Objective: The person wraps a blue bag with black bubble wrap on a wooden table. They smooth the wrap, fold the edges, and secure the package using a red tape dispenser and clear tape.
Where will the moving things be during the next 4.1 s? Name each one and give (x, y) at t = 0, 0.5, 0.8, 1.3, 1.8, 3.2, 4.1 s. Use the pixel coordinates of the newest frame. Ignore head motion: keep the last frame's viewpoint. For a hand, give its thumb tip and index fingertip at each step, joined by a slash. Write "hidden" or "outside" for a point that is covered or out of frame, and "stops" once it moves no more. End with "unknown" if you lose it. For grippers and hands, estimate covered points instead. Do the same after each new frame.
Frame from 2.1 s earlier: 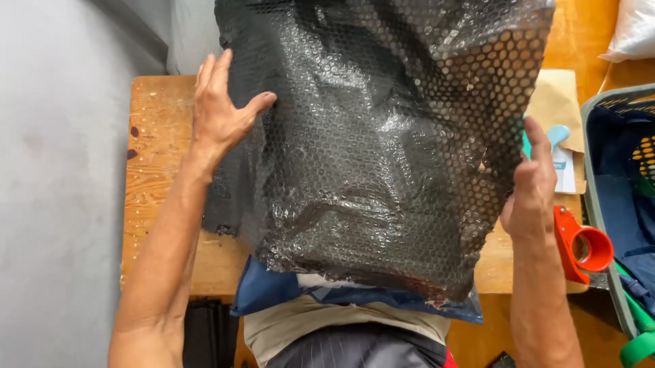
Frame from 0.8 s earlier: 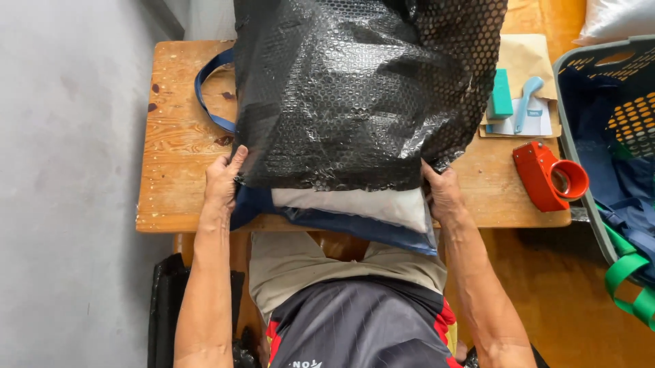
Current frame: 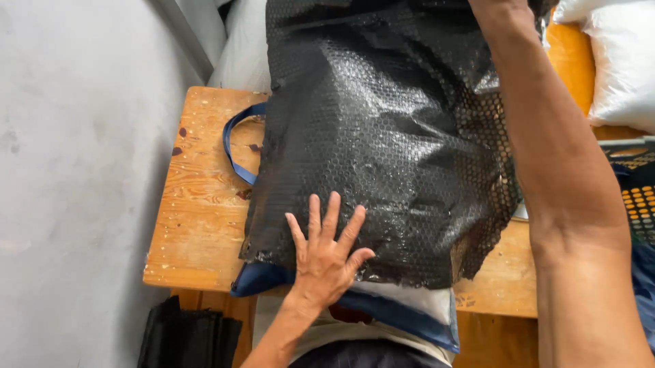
black bubble wrap sheet: (381, 138) (373, 133) (363, 125) (372, 138) (371, 160) (375, 174) (379, 146)
blue bag with clear panel: (368, 305) (368, 305) (368, 305) (368, 305) (367, 300) (389, 295) (389, 295)
left hand: (371, 252)/(357, 207) (375, 247)/(362, 204) (374, 244)/(360, 202) (374, 249)/(363, 207) (282, 227)/(265, 212) (263, 174)/(260, 177) (290, 34)/(288, 46)

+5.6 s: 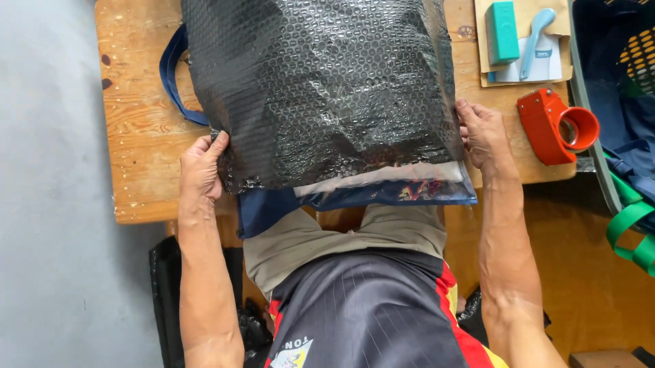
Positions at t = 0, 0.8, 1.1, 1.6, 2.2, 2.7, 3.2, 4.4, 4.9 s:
black bubble wrap sheet: (325, 82) (332, 67) (333, 65) (322, 70) (324, 77) (324, 72) (324, 70) (321, 56) (315, 37)
left hand: (227, 131)/(225, 137) (223, 126)/(221, 133) (221, 130)/(220, 137) (218, 137)/(216, 145) (215, 137)/(212, 142) (189, 130)/(163, 131) (316, 94)/(301, 45) (323, 84)/(302, 19) (366, 112)/(342, 49)
right hand: (460, 100)/(456, 108) (462, 86)/(445, 103) (480, 86)/(458, 81) (458, 98)/(459, 102) (464, 95)/(464, 105) (499, 83)/(502, 84) (350, 91)/(356, 41) (337, 85)/(350, 24) (316, 16)/outside

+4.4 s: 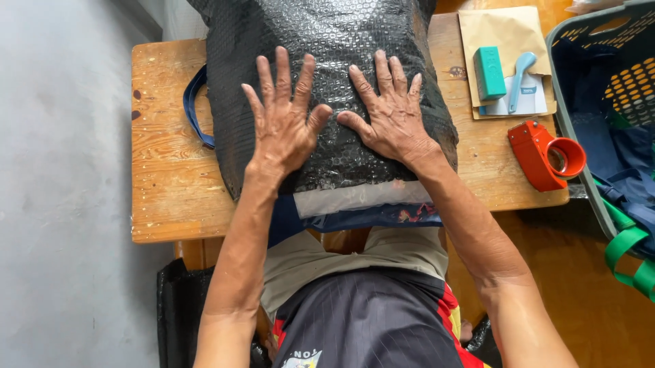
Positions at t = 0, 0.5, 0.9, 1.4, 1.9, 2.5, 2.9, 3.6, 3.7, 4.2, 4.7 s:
black bubble wrap sheet: (327, 90) (322, 72) (323, 72) (314, 73) (318, 77) (325, 76) (329, 85) (324, 103) stops
left hand: (329, 113)/(312, 60) (367, 138)/(346, 84) (369, 139)/(343, 82) (369, 139)/(342, 84) (366, 138)/(345, 85) (369, 141)/(348, 87) (367, 140)/(347, 87) (365, 139)/(344, 88) (365, 138)/(345, 88) (238, 135)/(220, 115) (348, 179)/(336, 140)
right hand: (341, 114)/(353, 63) (324, 57)/(328, 18) outside (285, 32)/outside (432, 10)/(439, 13) (409, 45)/(412, 46) (423, 73)/(420, 80) (442, 107)/(462, 82) (385, 116)/(398, 75) (326, 140)/(341, 91) (330, 137)/(342, 91)

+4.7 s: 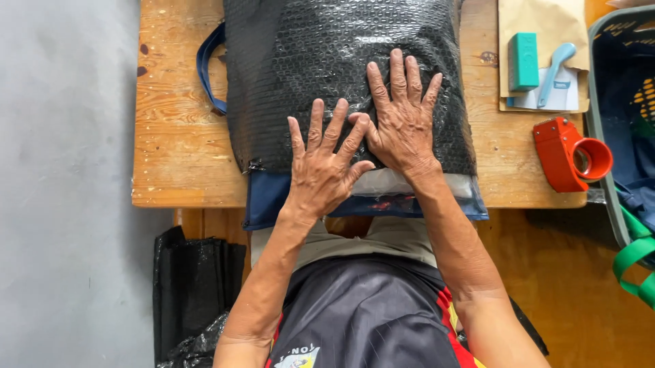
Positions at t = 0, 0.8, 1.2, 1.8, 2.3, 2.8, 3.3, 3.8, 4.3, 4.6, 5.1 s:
black bubble wrap sheet: (346, 80) (370, 68) (367, 73) (365, 86) stops
red tape dispenser: (569, 154) (574, 148) (567, 152) (452, 248) (402, 242) (394, 247) (389, 252) (388, 256) (386, 250) (384, 254) (384, 247)
left hand: (368, 161)/(360, 117) (375, 160)/(362, 112) (376, 162)/(365, 113) (385, 192)/(395, 163) (382, 201)/(374, 180) (381, 208)/(365, 184) (369, 204)/(355, 180) (363, 200)/(349, 176) (363, 202)/(347, 175) (359, 200)/(345, 176) (366, 200)/(349, 170)
right hand: (353, 114)/(371, 64) (549, 157)/(588, 152) (548, 159)/(569, 170) (458, 268)/(449, 245) (390, 258)/(394, 252) (377, 277)/(393, 253) (377, 282)/(395, 264) (375, 283)/(388, 265) (376, 280)/(388, 265) (378, 281)/(382, 244) (376, 274)/(388, 261)

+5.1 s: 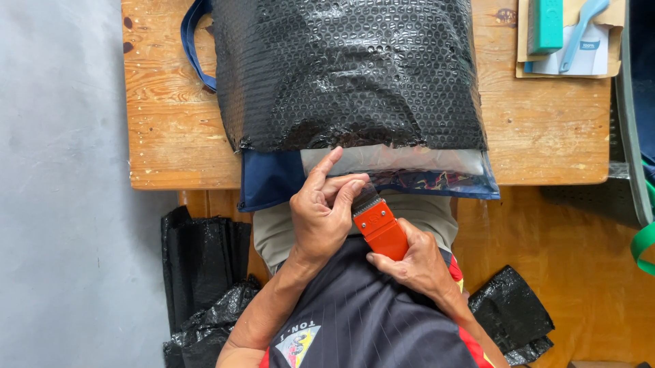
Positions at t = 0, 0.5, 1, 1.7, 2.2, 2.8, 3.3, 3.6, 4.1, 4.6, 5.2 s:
black bubble wrap sheet: (346, 67) (346, 67) (346, 67) (346, 67) (346, 67) (346, 67) (346, 67) (346, 67) (346, 67) (350, 40) (344, 42)
red tape dispenser: (381, 229) (383, 226) (439, 202) (568, 132) (570, 119) (570, 129) stops
strip of clear tape: (365, 191) (397, 186) (435, 180) (451, 193) (430, 190) (402, 190) (395, 199) (395, 208) (393, 213) (385, 181) (382, 154)
left hand: (359, 181)/(341, 149) (372, 196)/(352, 162) (460, 255)/(480, 237) (429, 197)/(428, 156) (384, 175)/(402, 150) (356, 178)/(381, 149) (349, 213)/(371, 160) (359, 225)/(374, 167) (370, 214)/(366, 146) (406, 110)/(418, 110) (399, 126)/(412, 112)
right hand: (373, 256)/(386, 243) (369, 250)/(385, 238) (414, 224)/(427, 214) (524, 143)/(561, 150) (542, 122)/(597, 116) (410, 187)/(411, 177) (399, 204)/(404, 199) (400, 219)/(407, 216) (407, 223)/(410, 220) (403, 208)/(395, 186) (399, 187)/(391, 160)

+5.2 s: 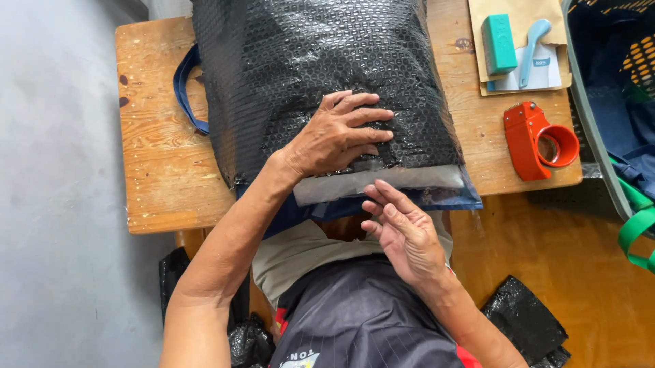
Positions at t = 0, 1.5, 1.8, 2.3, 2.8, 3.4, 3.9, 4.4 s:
left hand: (381, 152)/(391, 138) (381, 160)/(392, 139) (382, 161)/(393, 139) (382, 158)/(395, 139) (382, 192)/(399, 136) (366, 176)/(396, 137) (369, 174)/(396, 137) (379, 164)/(395, 137)
right hand: (388, 207)/(378, 183) (385, 199)/(377, 180) (381, 217)/(372, 206) (368, 197)/(378, 155) (381, 191)/(401, 145) (368, 151)/(419, 101) (355, 162)/(401, 111) (366, 160)/(420, 96)

